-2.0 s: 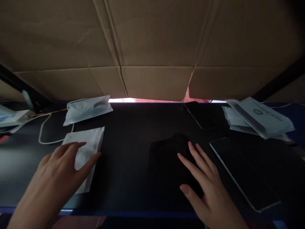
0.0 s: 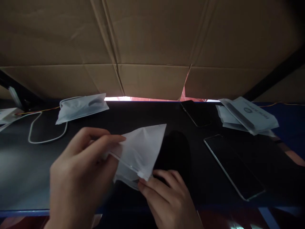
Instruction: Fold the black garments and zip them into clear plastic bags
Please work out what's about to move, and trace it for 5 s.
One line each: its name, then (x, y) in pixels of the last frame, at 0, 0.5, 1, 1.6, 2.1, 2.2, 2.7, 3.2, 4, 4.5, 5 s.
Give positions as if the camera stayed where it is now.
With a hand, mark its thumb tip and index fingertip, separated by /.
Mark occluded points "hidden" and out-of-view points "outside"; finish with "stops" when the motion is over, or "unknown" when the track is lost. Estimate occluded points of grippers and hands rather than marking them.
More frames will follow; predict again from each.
black garment: (174, 156) (174, 156) (168, 163) (154, 157) (152, 154) (152, 152) (154, 148) (154, 152) (150, 160) (143, 163) (140, 163)
clear zip bag with barcode label: (138, 153) (139, 150) (134, 146) (134, 143) (136, 140) (137, 140) (127, 153) (132, 163) (137, 165) (135, 167) (136, 168)
left hand: (108, 148)/(124, 142) (125, 148)/(133, 142) (127, 146)/(133, 142) (135, 149)/(141, 148) (131, 146)/(135, 134) (131, 149)/(135, 135) (141, 177)/(141, 140) (143, 179)/(146, 143) (146, 172)/(149, 142) (140, 172)/(146, 143) (140, 173)/(146, 145)
right hand: (146, 186)/(137, 185) (173, 184)/(160, 168) (184, 167)/(173, 155) (151, 179)/(144, 165) (145, 171)/(141, 155) (145, 173)/(140, 157) (137, 174)/(138, 167) (145, 193)/(129, 167) (141, 185)/(126, 183) (135, 188)/(118, 172) (136, 188)/(121, 179)

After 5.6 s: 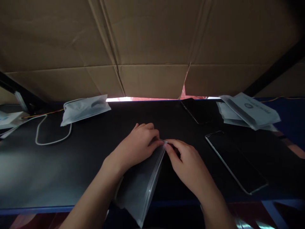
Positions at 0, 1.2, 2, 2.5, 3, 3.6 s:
black garment: (139, 178) (144, 161) (103, 153) (95, 157) (95, 157) (119, 154)
clear zip bag with barcode label: (139, 178) (142, 157) (96, 150) (89, 159) (89, 159) (116, 151)
left hand: (161, 139)/(157, 142) (148, 126)/(148, 122) (108, 156)/(112, 139) (161, 167)/(161, 144) (143, 164)/(148, 145) (125, 157)/(124, 134)
right hand: (166, 144)/(161, 143) (162, 184)/(158, 196) (179, 161)/(172, 163) (170, 168)/(168, 148) stops

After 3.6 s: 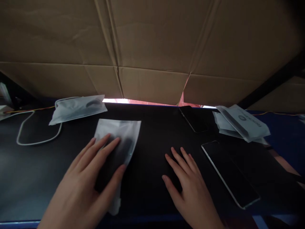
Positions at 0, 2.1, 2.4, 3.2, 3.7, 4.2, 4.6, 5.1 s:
black garment: (112, 162) (155, 179) (159, 180) (174, 168) (171, 168) (177, 165) (157, 169) (156, 171)
clear zip bag with barcode label: (110, 159) (152, 179) (148, 181) (87, 167) (72, 168) stops
left hand: (118, 165)/(119, 140) (149, 226)/(164, 207) (156, 197)/(153, 159) (90, 174)/(88, 150) (155, 186)/(168, 179) (162, 168)/(172, 152) (119, 173)/(123, 152) (122, 163)/(123, 159)
right hand: (164, 176)/(164, 156) (184, 157)/(181, 145) (163, 187)/(166, 158) (190, 161)/(187, 153) (195, 163)/(201, 145) (187, 167)/(199, 143) (190, 169)/(180, 152) (195, 169)/(185, 153)

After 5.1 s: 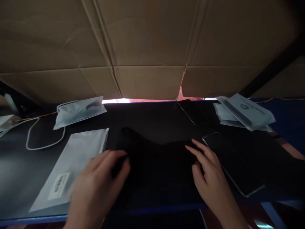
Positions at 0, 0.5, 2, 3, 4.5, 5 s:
black garment: (157, 165) (151, 168) (150, 167) (155, 170) (147, 168) (143, 166)
left hand: (123, 160)/(125, 156) (105, 163)/(114, 153) (144, 184)/(150, 174) (153, 152)/(150, 130) (130, 170)/(146, 165) (155, 163)/(160, 145)
right hand: (197, 161)/(186, 147) (204, 159)/(190, 152) (199, 181)/(187, 175) (168, 145)/(167, 132) (194, 168)/(190, 163) (169, 161)/(164, 145)

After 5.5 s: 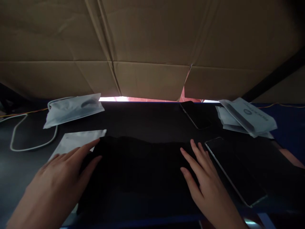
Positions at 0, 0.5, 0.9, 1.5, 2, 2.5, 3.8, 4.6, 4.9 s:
black garment: (141, 172) (160, 162) (160, 166) (158, 167) (181, 163) (178, 162) stops
clear zip bag with barcode label: (71, 146) (71, 146) (71, 146) (71, 146) (71, 146) (71, 146) (137, 154) (132, 164) (129, 151)
left hand: (95, 155)/(98, 140) (163, 173)/(169, 151) (148, 168)/(152, 145) (130, 153)/(133, 136) (183, 174)/(181, 155) (125, 165)/(124, 143) (130, 165)/(131, 163) (108, 163)/(115, 153) (114, 161)/(120, 153)
right hand: (183, 170)/(180, 149) (185, 173)/(183, 151) (179, 177)/(174, 154) (180, 175)/(180, 152) (193, 177)/(195, 148) (180, 178)/(174, 157) (148, 186)/(137, 181) (142, 189)/(130, 188) (165, 198)/(155, 172)

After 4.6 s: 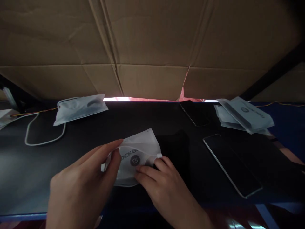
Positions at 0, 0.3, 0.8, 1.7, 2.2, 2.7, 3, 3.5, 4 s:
black garment: (174, 154) (174, 154) (164, 164) (152, 161) (149, 161) (149, 159) (147, 156) (139, 158) (131, 160)
clear zip bag with barcode label: (133, 158) (129, 147) (126, 147) (125, 149) (121, 153) (121, 158) (123, 156) (121, 157) (123, 159)
left hand: (112, 153)/(118, 145) (117, 152)/(122, 146) (126, 153)/(127, 152) (135, 155)/(136, 159) (137, 157)/(141, 160) (135, 158)/(141, 149) (132, 169)/(142, 146) (137, 172)/(140, 143) (126, 164)/(133, 141)
right hand: (142, 178)/(131, 177) (163, 186)/(154, 162) (178, 172)/(158, 154) (150, 175)/(141, 157) (134, 190)/(135, 153) (129, 184)/(125, 160) (125, 180)/(121, 150) (136, 182)/(128, 169) (129, 183)/(124, 168)

